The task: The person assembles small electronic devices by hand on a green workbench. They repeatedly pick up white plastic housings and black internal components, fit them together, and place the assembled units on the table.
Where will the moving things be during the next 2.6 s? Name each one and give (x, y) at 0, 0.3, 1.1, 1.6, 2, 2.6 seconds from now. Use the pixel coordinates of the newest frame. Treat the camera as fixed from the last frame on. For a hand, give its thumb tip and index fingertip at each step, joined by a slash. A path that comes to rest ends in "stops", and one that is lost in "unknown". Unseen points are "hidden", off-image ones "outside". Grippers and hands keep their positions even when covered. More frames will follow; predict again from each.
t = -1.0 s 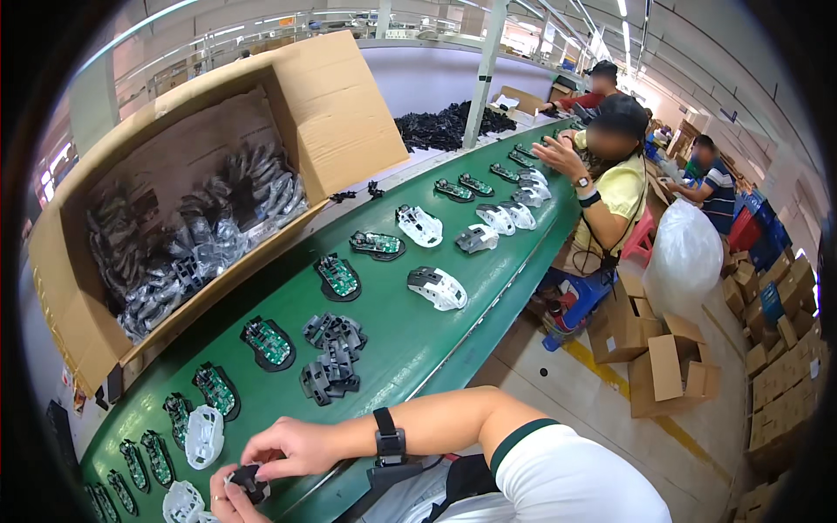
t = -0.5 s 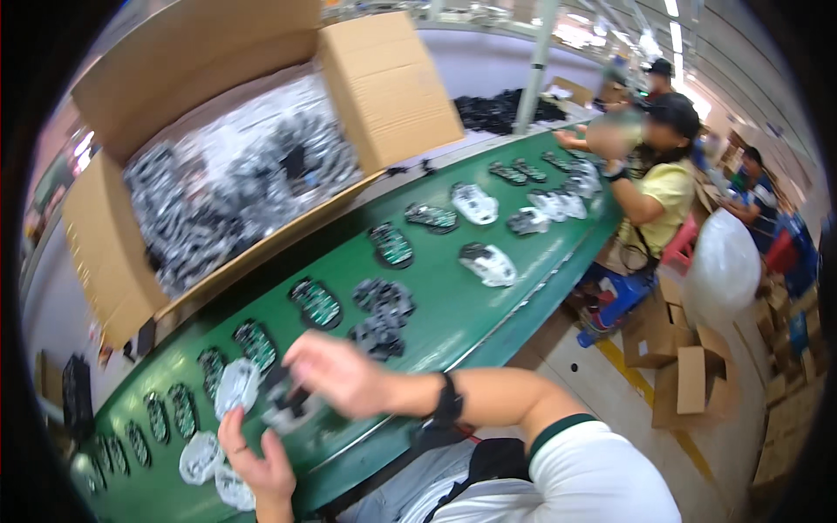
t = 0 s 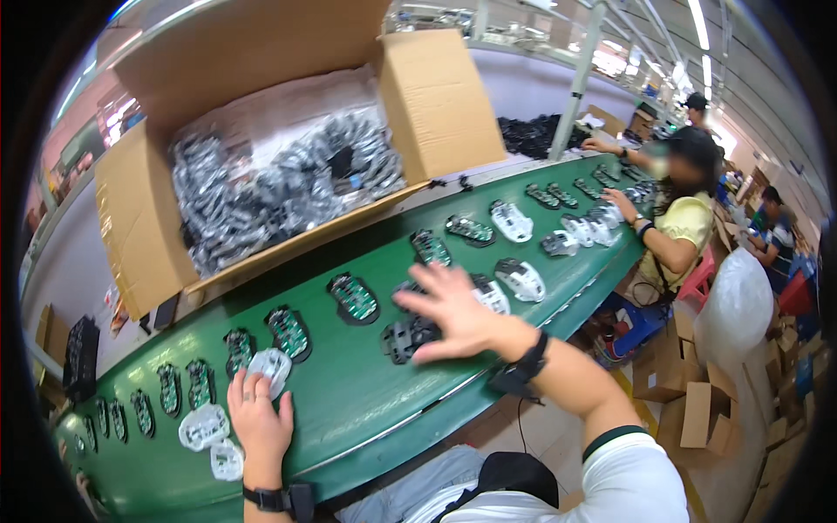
white plastic mouse housing: (268, 373) (246, 396) (240, 412) (275, 415) (284, 414) (275, 418)
pile of black plastic components: (411, 328) (396, 359) (298, 412) (298, 412) (298, 412) hidden
left hand: (283, 399)/(265, 380) (253, 418)/(242, 404) (252, 418)/(237, 407) (275, 434)/(259, 420) (283, 428)/(267, 407) (280, 423)/(270, 406)
right hand: (418, 358)/(402, 296) (403, 397)/(386, 352) (304, 368)/(317, 356) (358, 397)/(343, 360) (317, 414)/(302, 358) (312, 442)/(286, 390)

